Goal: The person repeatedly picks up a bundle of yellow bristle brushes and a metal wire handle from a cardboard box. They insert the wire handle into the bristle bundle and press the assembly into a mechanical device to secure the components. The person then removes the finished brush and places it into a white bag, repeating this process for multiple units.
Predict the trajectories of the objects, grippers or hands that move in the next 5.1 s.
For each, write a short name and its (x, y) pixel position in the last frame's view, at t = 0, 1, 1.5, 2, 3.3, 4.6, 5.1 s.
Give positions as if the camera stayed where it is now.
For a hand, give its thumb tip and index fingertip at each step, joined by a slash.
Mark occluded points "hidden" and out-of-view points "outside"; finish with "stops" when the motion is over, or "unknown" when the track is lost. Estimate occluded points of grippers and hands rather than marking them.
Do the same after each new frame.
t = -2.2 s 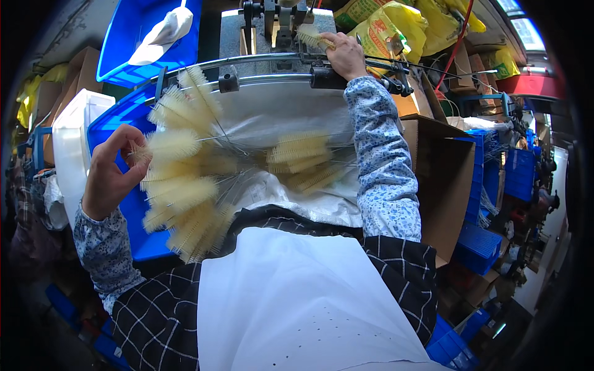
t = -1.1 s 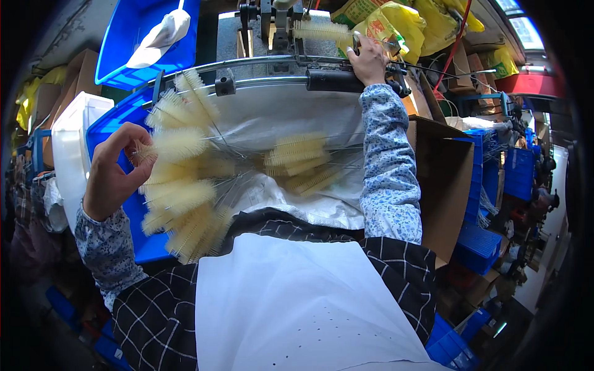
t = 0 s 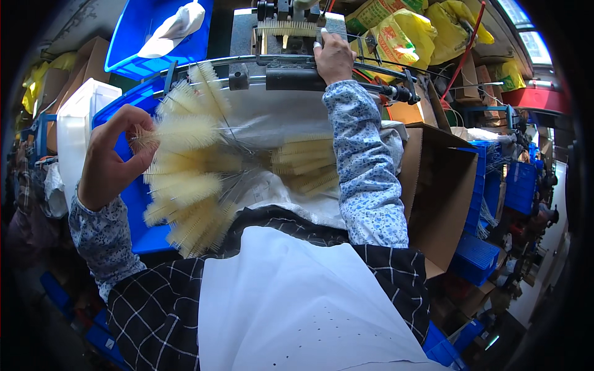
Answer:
yellow bristle brush with wire handle: (288, 29) (304, 151) (304, 151) (304, 151) (304, 151) (304, 151) hidden
yellow bristle brush with wire handle: (183, 134) (275, 126) (329, 41) (328, 39) (307, 30) (360, 56) (303, 146)
yellow bristle brush with wire handle: (187, 188) (187, 188) (187, 188) (196, 184) (184, 176) (211, 149) (279, 91)
sliding machine carriage with black grip: (295, 78) (350, 84) (350, 84) (350, 84) (314, 81) (352, 84) (352, 84)
left hand: (151, 145)/(145, 129) (236, 126)/(234, 117) (184, 206)/(193, 177) (178, 205)/(189, 186) (157, 193)/(153, 173) (178, 150)/(177, 127) (206, 182)/(210, 143)
right hand: (318, 45)/(324, 33) (334, 132)/(323, 116) (351, 54)/(344, 43) (345, 50)/(341, 40) (334, 48)/(340, 37) (395, 73)/(391, 63) (301, 104)/(293, 90)

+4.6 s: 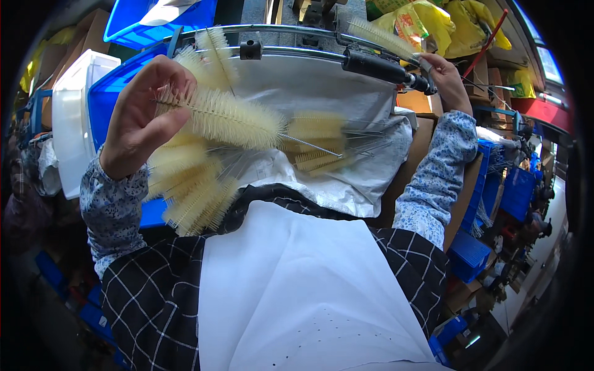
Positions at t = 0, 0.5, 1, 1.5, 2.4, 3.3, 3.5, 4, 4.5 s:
yellow bristle brush with wire handle: (382, 39) (320, 124) (320, 124) (320, 124) (320, 124) (320, 124) (320, 124) (320, 124) hidden
yellow bristle brush with wire handle: (227, 119) (296, 63) (347, 16) (347, 17) (345, 11) (318, 4) (353, 12) (381, 40) (330, 160)
yellow bristle brush with wire handle: hidden hidden (186, 159) (176, 156) (179, 147) (187, 146) (178, 140) (212, 112) (307, 48)
sliding machine carriage with black grip: (373, 67) (373, 67) (373, 67) (373, 67) (352, 61) (324, 54) (362, 63) (379, 68) (379, 68)
left hand: (182, 119)/(184, 92) (211, 157)/(219, 113) (165, 174)/(171, 157) (134, 176)/(128, 162) (146, 170)/(144, 147) (147, 170)/(143, 148) (136, 160)/(130, 138) (166, 111)/(175, 71) (201, 127)/(204, 84)
right hand: (417, 62)/(413, 51) (320, 80)/(313, 64) (367, 30)/(361, 17) (366, 28)/(359, 16) (374, 32)/(382, 20) (349, 24)/(356, 12) (383, 33)/(387, 24) (422, 62)/(418, 54) (324, 65)/(321, 50)

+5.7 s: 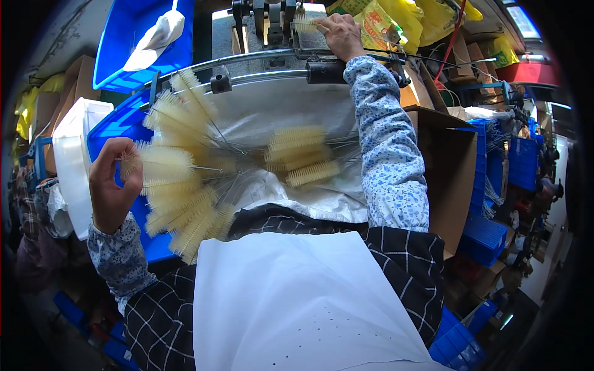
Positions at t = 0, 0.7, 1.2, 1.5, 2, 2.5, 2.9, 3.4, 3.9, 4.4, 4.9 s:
yellow bristle brush with wire handle: (307, 24) (307, 25) (302, 25) (307, 23) (312, 24) (268, 18) (266, 21) (309, 23) (328, 29) (377, 47) (309, 163)
yellow bristle brush with wire handle: (160, 163) (288, 99) (287, 101) (287, 100) (278, 97) (109, 148) (142, 153) (149, 155) (186, 150) (188, 157) (266, 107)
sliding machine carriage with black grip: (334, 71) (335, 71) (331, 71) (333, 71) (331, 72) (283, 65) (278, 70) (326, 71) (336, 73) stops
left hand: (137, 165)/(133, 146) (321, 73)/(299, 69) (322, 72)/(298, 69) (324, 72)/(300, 69) (303, 75)/(284, 68) (76, 125)/(74, 111) (109, 142)/(103, 123) (120, 141)/(113, 125) (149, 142)/(155, 116) (149, 150)/(151, 130) (203, 163)/(198, 151)
right hand: (322, 27)/(315, 22) (322, 30)/(311, 24) (316, 30)/(307, 24) (326, 29)/(318, 19) (344, 39)/(350, 27) (302, 30)/(307, 19) (299, 33)/(304, 20) (342, 37)/(344, 25) (374, 39)/(372, 35) (420, 67)/(413, 61) (292, 110)/(283, 102)

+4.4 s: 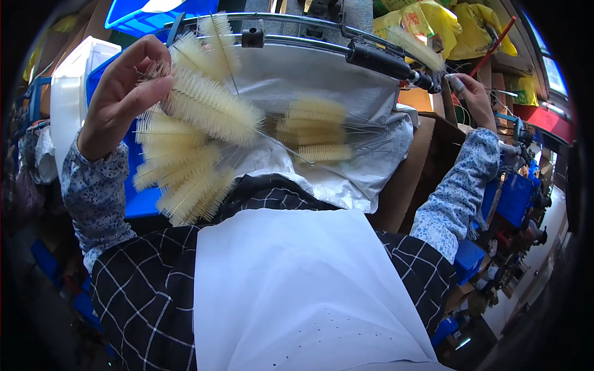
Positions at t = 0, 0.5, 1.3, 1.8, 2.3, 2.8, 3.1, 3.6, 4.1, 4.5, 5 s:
yellow bristle brush with wire handle: (415, 47) (328, 142) (328, 142) (328, 142) (328, 142) (328, 142) (328, 142) (328, 142) (328, 142) (328, 142) hidden
yellow bristle brush with wire handle: (212, 105) (301, 73) (358, 12) (355, 12) (362, 8) (351, 2) outside outside (371, 9) (357, 100) (329, 104)
yellow bristle brush with wire handle: hidden hidden (216, 126) (216, 126) (216, 126) (216, 129) (198, 108) (176, 106) (190, 84) (272, 91) (363, 16)
sliding machine carriage with black grip: (378, 61) (378, 61) (378, 61) (378, 61) (370, 58) (355, 53) (330, 46) (319, 45) (375, 61) stops
left hand: (166, 87)/(172, 66) (218, 118)/(215, 103) (179, 134)/(183, 112) (190, 139)/(191, 122) (201, 134)/(202, 115) (200, 135)/(218, 116) (173, 113)/(190, 82) (138, 106)/(145, 67) (128, 71)/(143, 26) (221, 64)/(238, 33) (172, 129)/(170, 98)
right hand: (453, 79)/(447, 71) (327, 83)/(317, 72) (373, 24)/(368, 13) (372, 24)/(365, 12) (381, 22)/(389, 6) (377, 26)/(385, 14) (357, 17)/(365, 5) (349, 16)/(357, 4) (410, 27)/(410, 20) (410, 89)/(403, 67) (382, 32)/(378, 18)

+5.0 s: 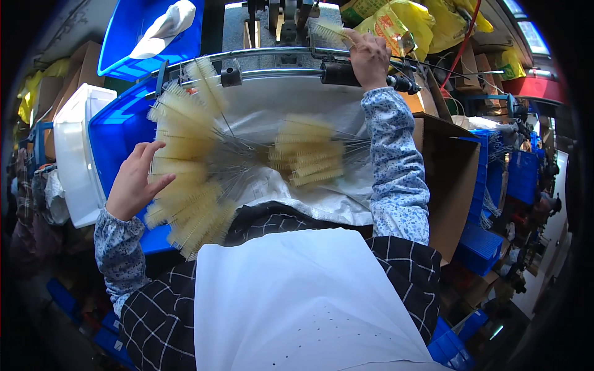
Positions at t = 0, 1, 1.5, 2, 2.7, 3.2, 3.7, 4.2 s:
yellow bristle brush with wire handle: (330, 33) (324, 29) (332, 26) (321, 22) (265, 20) (337, 24) (344, 80) (306, 129)
yellow bristle brush with wire handle: (178, 172) (160, 166) (163, 164) (154, 168) (168, 167) (162, 161) (214, 144) (322, 42)
sliding machine carriage with black grip: (350, 74) (350, 74) (346, 75) (334, 72) (272, 70) (350, 75) stops
left hand: (170, 171)/(165, 144) (129, 188)/(128, 170) (133, 185)/(127, 166) (116, 194)/(101, 171) (127, 193)/(110, 169) (118, 174)/(108, 157) (163, 140)/(163, 119) (168, 158)/(162, 133)
right hand: (351, 44)/(344, 32) (348, 38)/(338, 28) (350, 35)/(354, 16) (351, 40)/(357, 27) (299, 33)/(304, 23) (365, 36)/(367, 28) (388, 80)/(384, 67) (333, 57)/(326, 46)

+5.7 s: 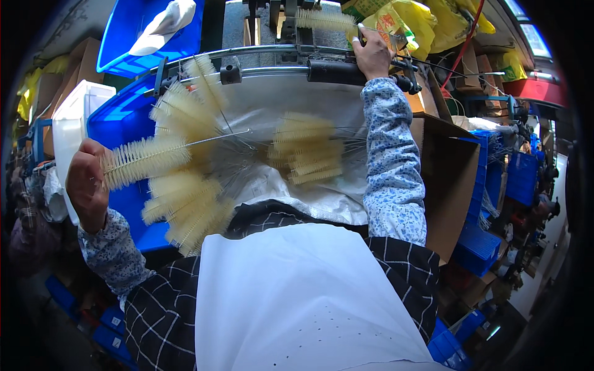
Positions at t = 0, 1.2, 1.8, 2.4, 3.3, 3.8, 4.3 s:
yellow bristle brush with wire handle: (326, 20) (335, 22) (318, 156) stops
yellow bristle brush with wire handle: (146, 159) (139, 160) (240, 124) (331, 29) (335, 23) (312, 19) (267, 17)
yellow bristle brush with wire handle: hidden hidden hidden (179, 193) (172, 181) (136, 184) (174, 172)
sliding machine carriage with black grip: (337, 71) (349, 72) (353, 73) (353, 73) (349, 73) (325, 69) (273, 68)
left hand: (107, 182)/(96, 175) (94, 181)/(80, 174) (191, 135)/(185, 119) (173, 207)/(169, 176) (148, 195)/(146, 180) (100, 208)/(88, 195) (128, 187)/(113, 167)
right hand: (355, 38)/(362, 27) (366, 36)/(369, 28) (370, 109)/(362, 82) (347, 39)/(344, 28) (367, 38)/(372, 25) (344, 37)/(350, 25) (300, 32)/(306, 20)

